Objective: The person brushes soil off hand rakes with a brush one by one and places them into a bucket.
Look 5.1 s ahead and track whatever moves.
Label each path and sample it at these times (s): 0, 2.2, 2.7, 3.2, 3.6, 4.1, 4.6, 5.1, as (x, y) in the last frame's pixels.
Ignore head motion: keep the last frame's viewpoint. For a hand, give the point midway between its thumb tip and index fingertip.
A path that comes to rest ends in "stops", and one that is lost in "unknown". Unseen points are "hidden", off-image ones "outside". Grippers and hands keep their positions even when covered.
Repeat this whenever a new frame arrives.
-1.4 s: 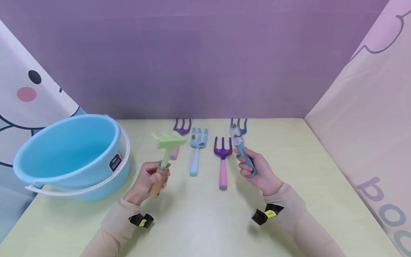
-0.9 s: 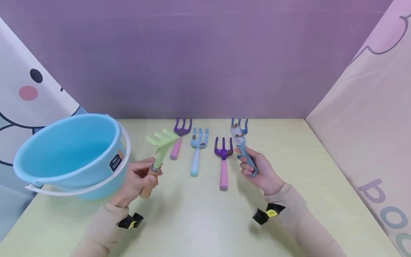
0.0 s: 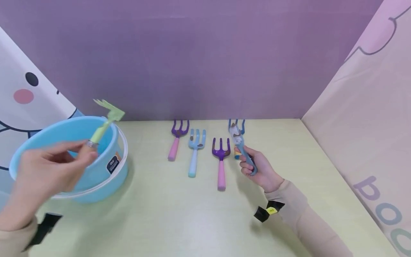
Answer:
green hand rake with wooden handle: (97, 137) hidden hidden hidden (53, 178) stops

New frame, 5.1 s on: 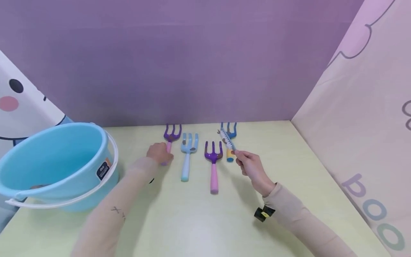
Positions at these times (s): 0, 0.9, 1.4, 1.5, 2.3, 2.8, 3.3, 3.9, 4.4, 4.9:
blue scrubbing brush: (233, 149) (230, 151) (229, 151) (229, 150) (218, 156) (219, 162) (220, 165) (223, 166) (226, 166) (227, 166)
purple hand rake with pink handle: (170, 143) (168, 144) (172, 143) (177, 146) (193, 164) (191, 168) (191, 172) stops
left hand: (168, 156) (164, 153) (170, 152) (173, 155) (186, 176) (181, 178) (180, 181) stops
right hand: (233, 153) (229, 155) (228, 155) (229, 154) (218, 157) (219, 163) (220, 165) (223, 167) (226, 167) (227, 168)

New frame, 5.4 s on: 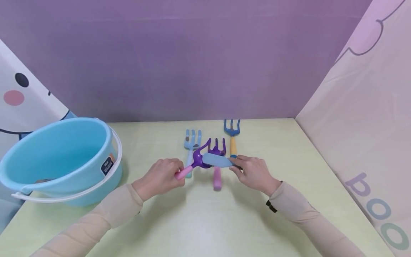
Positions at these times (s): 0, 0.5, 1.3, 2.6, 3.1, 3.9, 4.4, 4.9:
blue scrubbing brush: (229, 163) (225, 164) (228, 162) (229, 153) (241, 146) (237, 148) (234, 151) (231, 153)
purple hand rake with pink handle: (192, 167) (193, 169) (189, 165) (185, 167) (179, 163) (177, 155) (180, 156) (182, 156)
left hand: (181, 177) (183, 178) (180, 175) (176, 179) (172, 177) (172, 169) (176, 169) (178, 167)
right hand: (228, 165) (225, 165) (229, 164) (230, 155) (242, 150) (238, 153) (235, 155) (231, 156)

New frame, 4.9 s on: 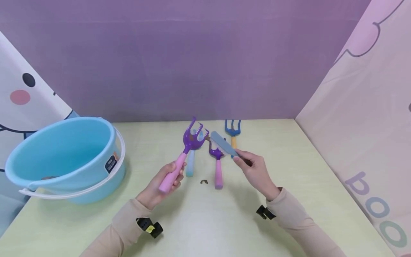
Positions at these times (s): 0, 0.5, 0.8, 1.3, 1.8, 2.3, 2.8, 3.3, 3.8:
blue scrubbing brush: (232, 151) (224, 152) (222, 152) (216, 151) (218, 153) (219, 151) (221, 150) (226, 149) (232, 148)
purple hand rake with pink handle: (184, 154) (192, 159) (193, 158) (189, 155) (189, 152) (189, 151) (188, 151) (184, 153) (170, 148)
left hand: (180, 165) (187, 171) (190, 170) (186, 166) (186, 163) (186, 162) (185, 162) (181, 163) (169, 162)
right hand: (232, 155) (225, 155) (222, 154) (217, 154) (218, 155) (220, 154) (222, 152) (227, 152) (233, 150)

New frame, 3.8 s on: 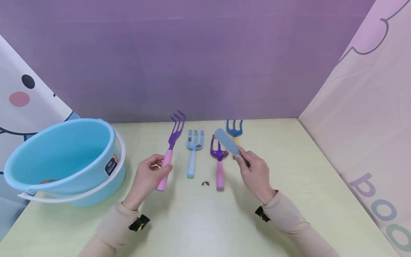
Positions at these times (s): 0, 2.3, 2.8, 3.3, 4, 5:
purple hand rake with pink handle: (170, 150) (72, 159) (69, 166) (66, 174) stops
left hand: (169, 164) (66, 168) unknown

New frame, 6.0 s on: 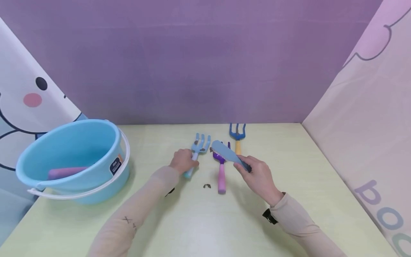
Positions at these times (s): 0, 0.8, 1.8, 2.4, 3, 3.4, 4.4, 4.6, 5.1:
blue scrubbing brush: (234, 157) (231, 156) (227, 154) (224, 157) (224, 158) (225, 158) (222, 162) stops
light blue hand rake: (196, 155) (194, 159) (200, 164) (199, 166) (199, 168) stops
left hand: (193, 163) (190, 168) (194, 175) (190, 178) stops
right hand: (235, 161) (233, 160) (227, 156) (223, 159) (223, 160) (223, 161) (221, 164) stops

